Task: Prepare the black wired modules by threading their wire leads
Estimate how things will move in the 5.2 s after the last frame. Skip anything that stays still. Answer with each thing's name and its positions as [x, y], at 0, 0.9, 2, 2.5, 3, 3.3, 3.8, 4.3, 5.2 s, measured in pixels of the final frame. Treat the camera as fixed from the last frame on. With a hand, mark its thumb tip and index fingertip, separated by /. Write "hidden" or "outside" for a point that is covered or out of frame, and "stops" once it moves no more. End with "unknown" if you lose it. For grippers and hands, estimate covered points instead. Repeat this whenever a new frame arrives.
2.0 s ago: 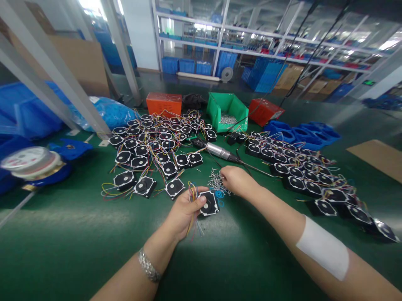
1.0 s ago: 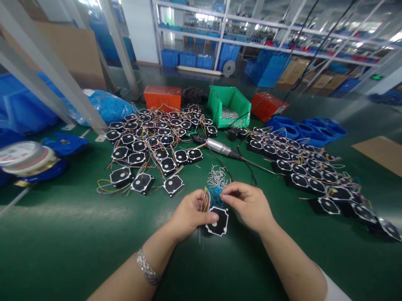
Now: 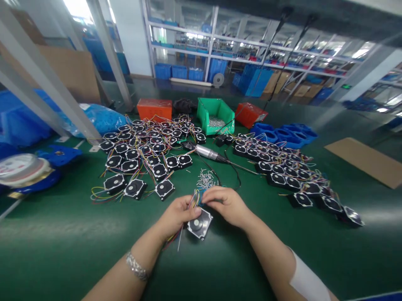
black wired module: [200, 223] [143, 206] [146, 192] stops
black wired module: hidden hidden [179, 192] [190, 197] [194, 199] [192, 198] [194, 202] [191, 197] [186, 194]
left hand: [202, 211]/[197, 210] [154, 222]/[151, 224] [181, 187]/[184, 185] [186, 189]/[192, 191] [190, 192]/[195, 193] [193, 194]/[197, 193] [195, 196]/[197, 198] [193, 194]/[195, 193] [186, 186]/[190, 189]

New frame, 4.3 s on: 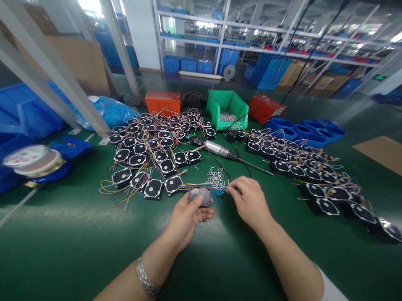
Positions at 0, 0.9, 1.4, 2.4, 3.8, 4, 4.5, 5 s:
black wired module: [200, 197] [195, 194] [196, 191] [200, 194] [197, 187] [199, 189] [199, 190] [203, 192]
left hand: [203, 194]/[204, 193] [195, 185]/[199, 188] [206, 203]/[198, 185] [206, 202]/[203, 196] [200, 194]/[194, 178] [202, 196]/[195, 178] [203, 197]/[196, 178] [203, 198]/[198, 181]
right hand: [228, 187]/[229, 191] [221, 173]/[211, 172] [222, 173]/[219, 175] [213, 198]/[213, 199] [235, 189]/[233, 185] [222, 192]/[223, 179] [221, 190]/[220, 185] [224, 178]/[224, 180]

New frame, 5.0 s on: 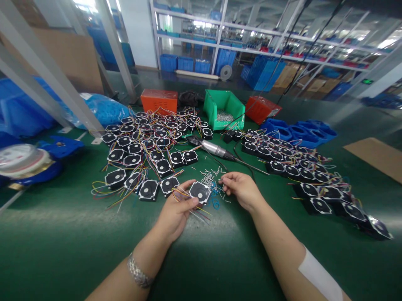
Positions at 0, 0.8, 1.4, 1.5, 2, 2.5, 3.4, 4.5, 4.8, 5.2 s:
black wired module: [200, 192] [202, 195] [203, 195] [204, 195] [202, 193] [208, 204] [210, 209] [210, 211] [212, 217] [211, 220]
left hand: [200, 199]/[194, 181] [201, 200]/[196, 183] [202, 200]/[197, 183] [202, 201]/[197, 183] [199, 197]/[195, 183] [204, 205]/[203, 191] [205, 208]/[204, 195] [207, 207]/[198, 206] [211, 213]/[202, 208] [209, 215]/[203, 208]
right hand: [220, 179]/[221, 180] [216, 196]/[216, 194] [215, 197]/[217, 193] [215, 197]/[218, 193] [217, 190]/[219, 189] [217, 187]/[219, 183] [215, 191]/[208, 191] [217, 188]/[215, 186] [217, 189]/[217, 188] [213, 197]/[206, 201]

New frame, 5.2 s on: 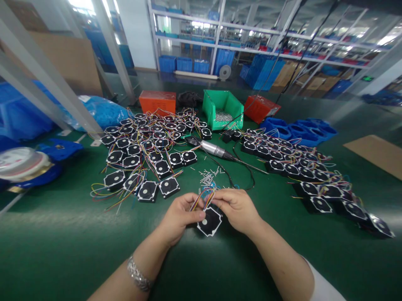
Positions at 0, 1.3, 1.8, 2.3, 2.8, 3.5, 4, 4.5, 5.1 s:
black wired module: [148, 191] [146, 191] [156, 172] [159, 165] [162, 170] stops
black wired module: [210, 221] [183, 205] [187, 179] [192, 163] [191, 167] stops
black wired module: hidden [250, 145] [245, 147] [257, 146] [206, 196] [199, 197] [200, 202] [192, 190] [198, 192]
black wired module: [169, 186] [169, 185] [175, 165] [181, 154] [182, 158] stops
black wired module: [189, 156] [189, 156] [189, 156] [194, 147] stops
left hand: [208, 216]/[201, 208] [189, 216]/[188, 195] [194, 184]/[192, 164] [202, 170]/[197, 152] [206, 189]/[213, 191] [195, 188]/[201, 192] [200, 193]/[205, 192] [189, 185]/[194, 188] [201, 200]/[196, 186]
right hand: [211, 198]/[204, 202] [250, 149]/[248, 142] [248, 151]/[244, 144] [255, 152]/[258, 136] [216, 201]/[218, 181] [215, 193]/[215, 197] [206, 194]/[205, 196] [224, 188]/[220, 190] [227, 198]/[225, 199]

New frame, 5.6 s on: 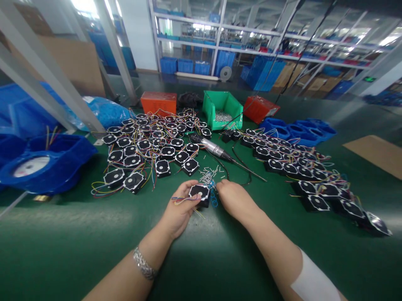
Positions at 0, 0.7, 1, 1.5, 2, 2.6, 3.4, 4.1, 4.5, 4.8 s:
black wired module: [199, 195] [201, 193] [203, 194] [203, 194] [198, 190] [197, 189] [202, 199] [204, 204] stops
left hand: [201, 195]/[198, 185] [202, 195]/[199, 181] [203, 199]/[200, 183] [203, 197]/[200, 183] [199, 193]/[194, 182] [198, 192]/[193, 179] [201, 196]/[198, 188] [204, 199]/[201, 192] stops
right hand: [224, 191]/[220, 192] [219, 193]/[221, 192] [215, 195]/[218, 194] [219, 194]/[216, 191] [208, 198]/[207, 202] [221, 199]/[225, 196] [228, 203]/[223, 205] [217, 188]/[222, 189] [216, 191]/[212, 189] [217, 193]/[207, 193]

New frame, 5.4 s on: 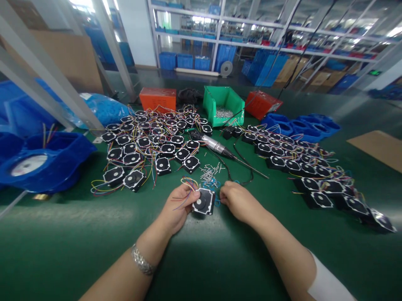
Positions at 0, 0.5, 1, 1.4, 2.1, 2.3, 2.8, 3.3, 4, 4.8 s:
black wired module: [203, 201] [205, 211] [206, 213] [193, 200] [162, 180] stops
black wired module: hidden hidden [280, 162] [280, 162] [277, 165] [273, 170] [202, 199] [198, 190] stops
left hand: [200, 192]/[198, 192] [208, 201]/[204, 197] [209, 203]/[204, 199] [195, 189]/[191, 189] [191, 193]/[189, 187] [190, 191]/[186, 181] [204, 197]/[208, 192] [195, 184]/[199, 186] [200, 187]/[201, 186] [201, 189]/[198, 187]
right hand: [225, 199]/[225, 202] [219, 191]/[211, 189] [215, 195]/[209, 199] [229, 183]/[219, 180] [278, 171]/[272, 158] [278, 172]/[272, 163] [212, 202]/[209, 183] [215, 191]/[216, 192] [212, 187]/[207, 187] [242, 185]/[238, 186]

